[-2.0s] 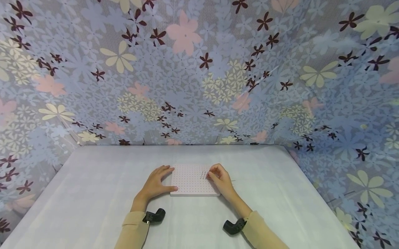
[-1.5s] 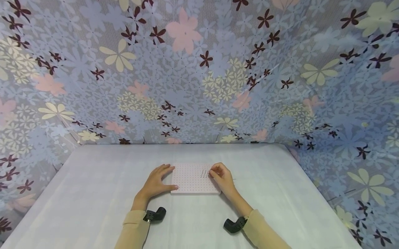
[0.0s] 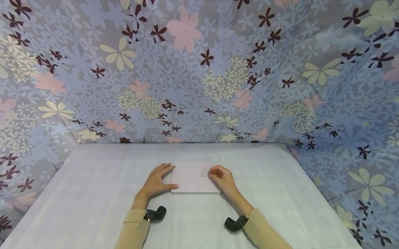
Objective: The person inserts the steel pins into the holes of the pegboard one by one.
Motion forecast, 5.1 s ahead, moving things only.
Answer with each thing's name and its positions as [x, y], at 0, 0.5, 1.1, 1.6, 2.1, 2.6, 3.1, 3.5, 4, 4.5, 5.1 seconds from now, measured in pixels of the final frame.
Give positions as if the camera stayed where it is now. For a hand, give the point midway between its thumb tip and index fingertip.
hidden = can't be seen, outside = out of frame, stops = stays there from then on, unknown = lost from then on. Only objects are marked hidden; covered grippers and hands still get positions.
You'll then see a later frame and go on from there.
right hand: [214, 173] [218, 170] [224, 169] [228, 171] [230, 174] [230, 176] [230, 174] [232, 171] [235, 169] [238, 167] [240, 166]

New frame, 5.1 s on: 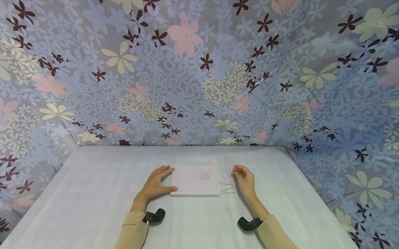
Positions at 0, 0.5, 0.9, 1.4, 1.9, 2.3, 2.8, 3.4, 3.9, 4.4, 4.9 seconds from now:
steel pin: [233, 173] [231, 173] [223, 174] [213, 175] [211, 174] [210, 174] [211, 173] [211, 174] [214, 174] stops
right hand: [239, 169] [235, 169] [229, 171] [218, 171] [217, 172] [216, 172] [215, 172] [217, 172] [219, 170] stops

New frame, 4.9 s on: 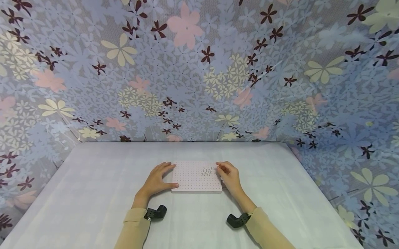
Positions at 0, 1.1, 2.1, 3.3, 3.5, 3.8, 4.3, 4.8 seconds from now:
right hand: [221, 166] [222, 169] [224, 169] [222, 171] [223, 172] [226, 171] [231, 174] [232, 179]

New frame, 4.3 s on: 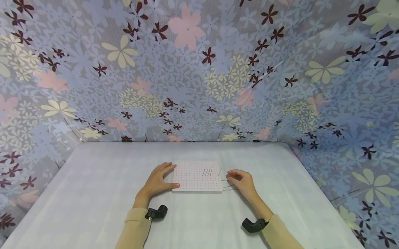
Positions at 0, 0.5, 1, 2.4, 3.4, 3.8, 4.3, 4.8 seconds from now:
steel pin: [226, 181] [226, 181] [227, 180] [225, 176] [220, 175] stops
right hand: [232, 175] [233, 179] [233, 179] [232, 170] [224, 173] stops

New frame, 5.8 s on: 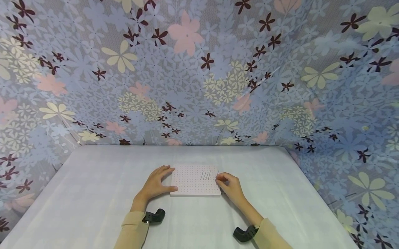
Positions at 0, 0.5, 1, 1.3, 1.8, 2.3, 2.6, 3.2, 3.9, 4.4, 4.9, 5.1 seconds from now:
steel pin: [224, 191] [224, 191] [224, 191] [224, 191] [224, 191] [226, 190] [227, 187] [229, 183] [229, 182] [221, 183] stops
right hand: [220, 179] [223, 179] [226, 181] [229, 183] [230, 186] [231, 187] [230, 185] [235, 179] [234, 179] [228, 178] stops

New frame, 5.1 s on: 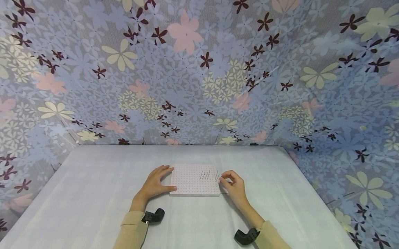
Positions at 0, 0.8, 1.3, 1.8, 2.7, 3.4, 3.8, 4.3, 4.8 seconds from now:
right hand: [225, 177] [222, 178] [222, 178] [223, 178] [222, 178] [222, 180] [224, 179] [228, 180] [232, 185]

